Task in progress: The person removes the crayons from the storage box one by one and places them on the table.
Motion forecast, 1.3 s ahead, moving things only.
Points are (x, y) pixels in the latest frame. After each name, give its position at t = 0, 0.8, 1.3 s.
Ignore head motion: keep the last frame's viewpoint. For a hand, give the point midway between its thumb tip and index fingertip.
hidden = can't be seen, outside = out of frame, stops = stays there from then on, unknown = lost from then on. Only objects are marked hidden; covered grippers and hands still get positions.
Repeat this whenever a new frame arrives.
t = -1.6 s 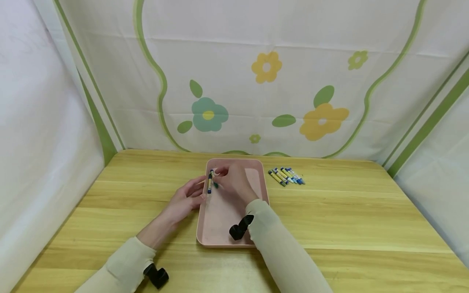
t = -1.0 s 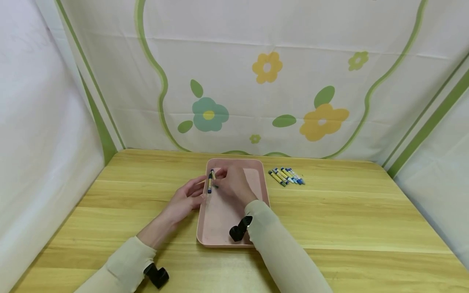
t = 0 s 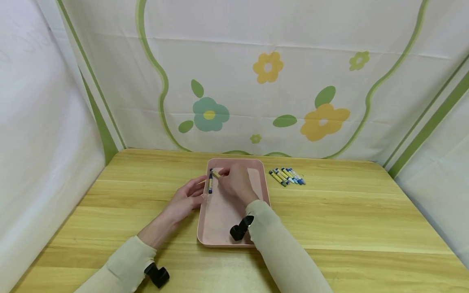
green crayon with yellow wrapper: (218, 175) (219, 168) (223, 156)
right hand: (217, 178) (216, 170) (224, 159)

